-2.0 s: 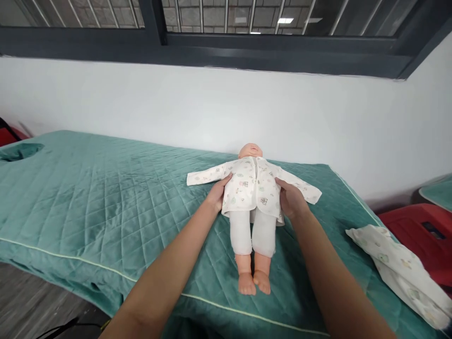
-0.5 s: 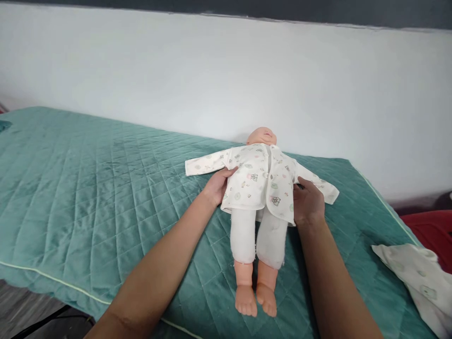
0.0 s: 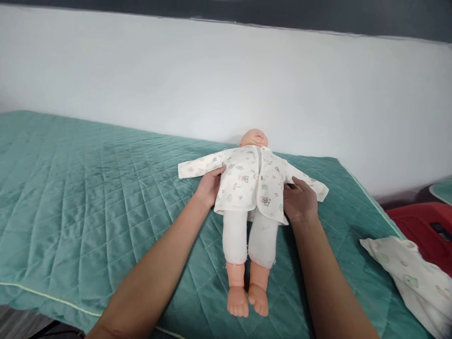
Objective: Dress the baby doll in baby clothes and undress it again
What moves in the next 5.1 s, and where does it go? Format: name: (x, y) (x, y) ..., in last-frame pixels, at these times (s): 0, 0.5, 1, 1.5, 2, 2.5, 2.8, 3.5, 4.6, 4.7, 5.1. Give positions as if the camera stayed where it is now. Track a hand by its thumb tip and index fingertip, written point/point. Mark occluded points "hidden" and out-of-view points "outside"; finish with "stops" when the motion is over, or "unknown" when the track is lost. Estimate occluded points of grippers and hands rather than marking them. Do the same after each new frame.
white printed baby shirt: (253, 180) (253, 181) (252, 181) (252, 180) (252, 180) (253, 175) (253, 176) (214, 180) (220, 170) stops
left hand: (229, 166)/(236, 164) (184, 156)/(191, 151) (180, 159)/(182, 153) (175, 161)/(170, 158) (205, 160)/(202, 151) (250, 222)/(259, 185) (246, 201)/(256, 184) (202, 166)/(197, 165) (218, 170)/(217, 173) (215, 168)/(214, 173) (213, 171)/(211, 168)
right hand: (291, 178)/(291, 173) (316, 181)/(314, 174) (331, 184)/(332, 177) (334, 188)/(349, 182) (299, 177)/(310, 165) (253, 222)/(260, 175) (258, 208)/(258, 175) (292, 181)/(293, 180) (292, 186)/(296, 179) (284, 187)/(289, 179) (297, 190)/(292, 183)

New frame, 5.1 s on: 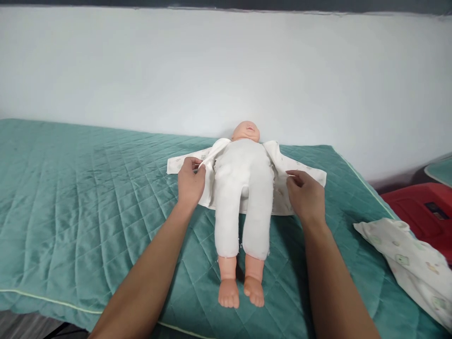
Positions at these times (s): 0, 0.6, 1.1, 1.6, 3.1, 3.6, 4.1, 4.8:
white printed baby pants: (410, 262) (410, 262) (408, 252) outside hidden hidden hidden hidden
left hand: (204, 166)/(202, 163) (219, 176)/(226, 170) (207, 267)/(220, 268) outside unknown
right hand: (290, 179)/(285, 172) (288, 186)/(282, 178) (401, 275)/(415, 268) unknown

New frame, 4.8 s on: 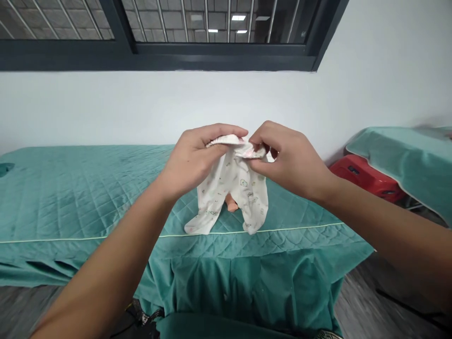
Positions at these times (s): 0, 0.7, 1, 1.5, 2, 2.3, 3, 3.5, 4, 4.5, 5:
white printed baby pants: (232, 179) (241, 193) (239, 198) (232, 194) (234, 191) (230, 192) (234, 206) (235, 213) (239, 207) (238, 190) (230, 189)
left hand: (227, 141)/(242, 134) (243, 147)/(241, 151) (258, 174)/(239, 184) (231, 153)/(234, 154) (238, 165)/(238, 159) (235, 163)/(238, 160) (241, 184)/(241, 187) (243, 194)/(242, 195) (252, 191)/(252, 191) (238, 174)/(241, 168) (229, 172)/(227, 167)
right hand: (247, 157)/(251, 155) (246, 173)/(237, 178) (247, 148)/(235, 159) (237, 174)/(234, 176) (239, 177)/(229, 175) (235, 169)/(230, 170) (243, 197)/(241, 192) (244, 200)/(245, 196) (256, 192)/(255, 186) (253, 180)/(253, 174) (249, 175)/(250, 173)

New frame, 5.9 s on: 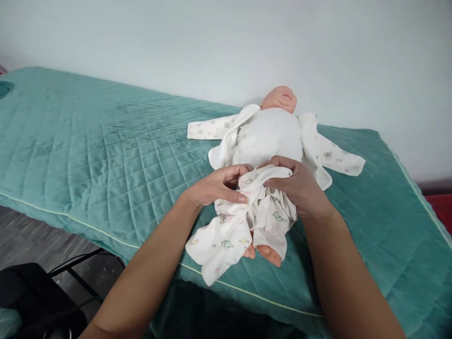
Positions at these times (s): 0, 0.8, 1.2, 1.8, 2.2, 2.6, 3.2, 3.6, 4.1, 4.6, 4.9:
white printed baby pants: (247, 215) (248, 213) (249, 210) (254, 208) (252, 208) (245, 206) (254, 210) (248, 210) (255, 239) (243, 243) (244, 236)
left hand: (249, 200)/(243, 184) (243, 188)/(250, 175) (247, 182)/(243, 171) (249, 194)/(252, 177) (245, 182)/(247, 169) (243, 169)/(244, 166) (252, 192)/(254, 172) (248, 178)/(247, 169) (258, 238)/(255, 215) (228, 263)/(224, 242) (229, 240)/(227, 227)
right hand: (258, 180)/(269, 176) (258, 181)/(266, 181) (255, 178)/(260, 177) (264, 186)/(270, 175) (263, 194)/(267, 180) (249, 219)/(241, 200) (265, 200)/(261, 176) (252, 201)/(246, 175) (260, 208)/(252, 201) (255, 218)/(255, 217) (254, 218)/(254, 218)

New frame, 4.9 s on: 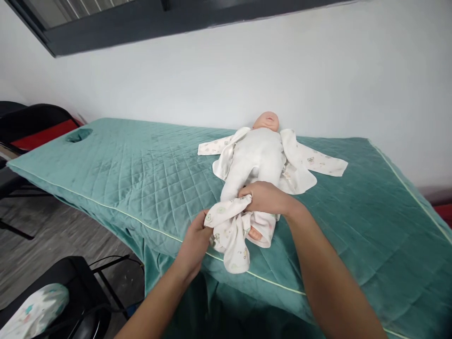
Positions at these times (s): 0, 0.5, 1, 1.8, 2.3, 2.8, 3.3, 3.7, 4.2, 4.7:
white printed baby shirt: (225, 156) (225, 156) (225, 156) (225, 156) (225, 156) (227, 157) (227, 161) (224, 159) (223, 144) (222, 146)
white printed baby pants: (237, 224) (238, 204) (240, 199) (243, 201) (244, 201) (245, 208) stops
left hand: (222, 220)/(222, 214) (225, 182)/(228, 179) (227, 176)/(228, 170) (222, 201)/(225, 195) (218, 198)/(219, 195) (229, 141)/(228, 147) (235, 142)/(232, 151) (215, 146)/(212, 148) (229, 152)/(229, 158) (234, 164)/(233, 167)
right hand: (243, 208)/(243, 208) (242, 186)/(241, 186) (242, 177)/(244, 179) (245, 182)/(242, 183) (243, 182)/(242, 180) (304, 157)/(308, 158) (300, 165)/(307, 166) (330, 173)/(332, 165) (292, 178)/(285, 180) (292, 180)/(284, 182)

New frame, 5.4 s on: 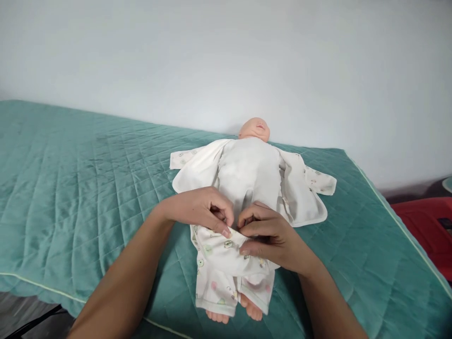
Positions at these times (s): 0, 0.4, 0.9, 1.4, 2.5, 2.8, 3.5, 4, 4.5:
baby doll: (249, 186) (249, 186) (249, 186) (249, 186) (249, 186) (250, 168) (251, 158) (250, 162) (250, 164)
white printed baby pants: (233, 264) (237, 244) (239, 227) (244, 231) (241, 224) (242, 224) (248, 226) stops
left hand: (231, 236)/(227, 233) (231, 192)/(224, 196) (216, 163)/(211, 172) (219, 194)/(218, 194) (223, 176)/(223, 174) (228, 185)/(232, 180) (227, 179)/(233, 170) (225, 180)/(232, 176) (222, 162)/(226, 157)
right hand: (238, 249)/(243, 246) (274, 226)/(277, 235) (285, 189)/(284, 187) (290, 182)/(293, 182) (271, 188)/(275, 182) (269, 191)/(269, 184) (272, 182)/(272, 173) (273, 183)/(275, 178) (276, 176)/(279, 173)

